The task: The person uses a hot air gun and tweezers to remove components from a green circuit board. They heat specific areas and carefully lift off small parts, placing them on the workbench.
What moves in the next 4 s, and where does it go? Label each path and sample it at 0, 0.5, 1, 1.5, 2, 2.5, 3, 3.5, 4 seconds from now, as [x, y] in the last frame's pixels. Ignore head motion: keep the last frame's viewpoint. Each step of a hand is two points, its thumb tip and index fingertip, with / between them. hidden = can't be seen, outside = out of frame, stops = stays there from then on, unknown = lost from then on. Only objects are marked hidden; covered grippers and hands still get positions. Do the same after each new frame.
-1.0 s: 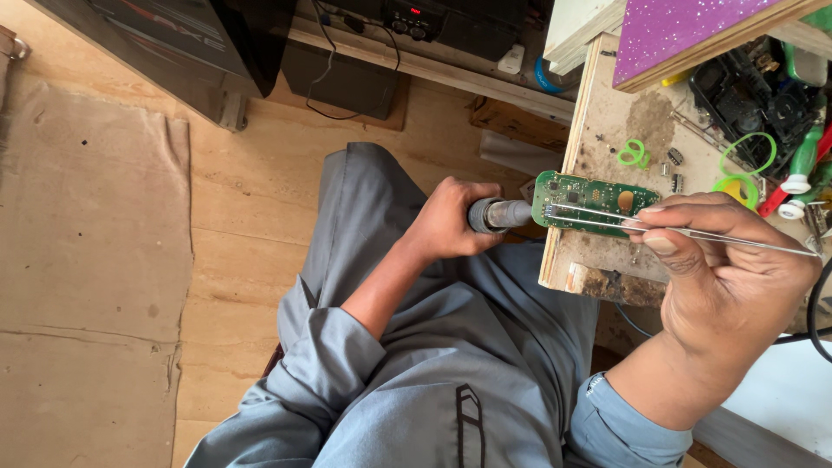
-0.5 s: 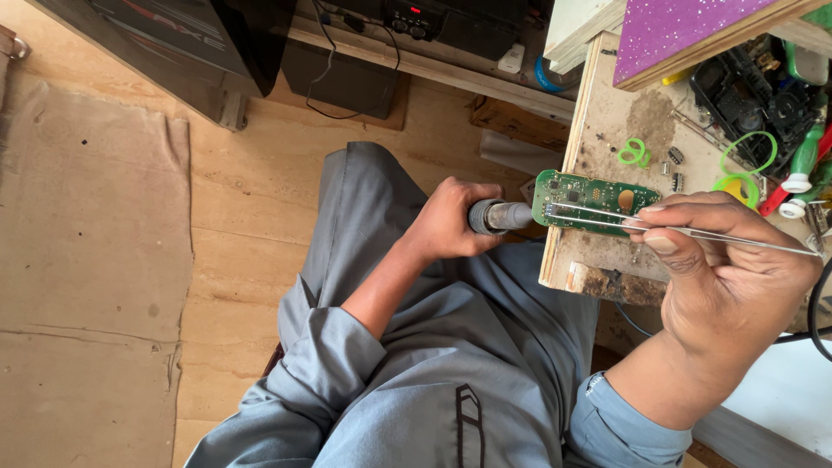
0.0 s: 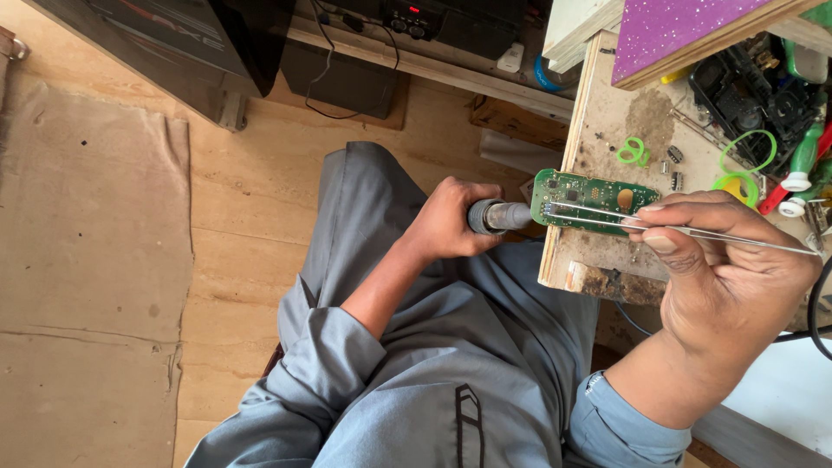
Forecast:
gray hot air gun: [493, 216] [492, 214] [471, 202] [473, 199] [478, 200] [486, 200] stops
long metal tweezers: [682, 230] [687, 230] [761, 196] [769, 196] [779, 203] [736, 235] [717, 232] [704, 227] [716, 225]
small metal connector component: [550, 208] [554, 208] [653, 155] [668, 155] [678, 159] stops
left hand: [495, 238]/[494, 216] [496, 236]/[492, 214] [490, 218]/[483, 208] [494, 213]/[481, 206] [496, 215]/[489, 205] [492, 220]/[493, 204] [496, 220]/[495, 201] [492, 222]/[496, 203] [500, 221]/[503, 198]
right hand: [644, 223]/[654, 216] [653, 222]/[662, 216] [753, 191]/[760, 189] [760, 189]/[770, 188] [789, 225]/[786, 210] [699, 228]/[713, 222] [673, 219]/[694, 208] [659, 218]/[682, 203] [669, 216]/[689, 202]

